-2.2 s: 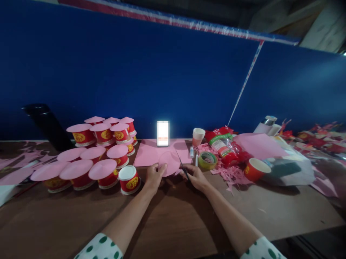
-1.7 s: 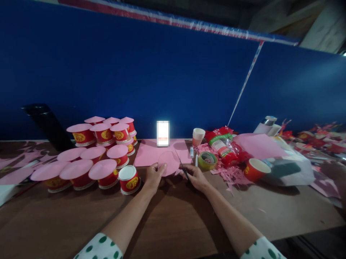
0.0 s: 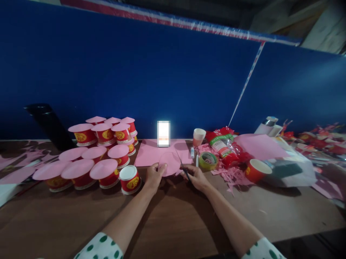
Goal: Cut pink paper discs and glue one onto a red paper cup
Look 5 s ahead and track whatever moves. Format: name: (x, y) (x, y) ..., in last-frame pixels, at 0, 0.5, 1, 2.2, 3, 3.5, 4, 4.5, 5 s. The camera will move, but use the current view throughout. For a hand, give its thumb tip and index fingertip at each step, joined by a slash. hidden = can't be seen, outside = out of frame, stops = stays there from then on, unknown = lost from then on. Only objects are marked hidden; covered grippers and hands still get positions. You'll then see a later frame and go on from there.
left hand: (167, 164)/(166, 168) (166, 164)/(165, 169) (166, 163)/(164, 170) (167, 164)/(165, 170) (166, 163)/(165, 169) (165, 161)/(165, 161) (173, 167)/(173, 163) (174, 168)/(174, 167) (175, 166)/(175, 166)

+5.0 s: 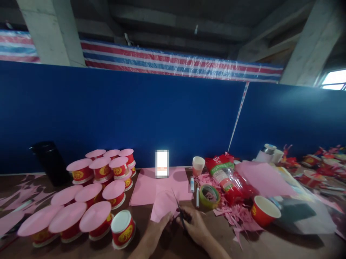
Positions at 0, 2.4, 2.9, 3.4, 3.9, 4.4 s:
pink paper disc: (165, 206) (173, 200) (173, 199) (173, 198) (174, 198) (170, 194)
black-handled scissors: (180, 212) (184, 209) stops
right hand: (179, 218)/(176, 214) (180, 214)/(180, 212) (180, 213)/(180, 212) (181, 212)/(179, 209) (181, 213)/(179, 208) (181, 212)/(179, 203)

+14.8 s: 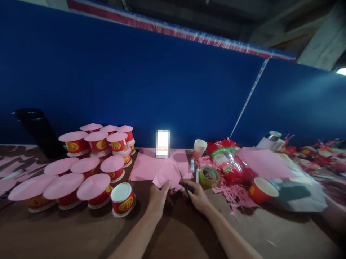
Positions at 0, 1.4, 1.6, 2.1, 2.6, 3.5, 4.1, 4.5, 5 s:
black-handled scissors: (184, 183) (184, 184) (184, 184) (184, 184) (184, 184) (184, 183) (191, 179) stops
left hand: (172, 180)/(170, 180) (172, 180)/(171, 180) (172, 181)/(171, 180) (171, 180)/(171, 181) (170, 180)/(171, 182) (170, 180)/(170, 183) (168, 179)/(166, 178) (166, 178)/(163, 180) (166, 179)/(164, 181)
right hand: (181, 189)/(178, 184) (181, 189)/(178, 184) (181, 189)/(178, 184) (181, 189)/(178, 185) (182, 189)/(178, 184) (182, 188)/(179, 183) (189, 182)/(192, 186) (189, 181)/(192, 181) (190, 181)/(192, 183)

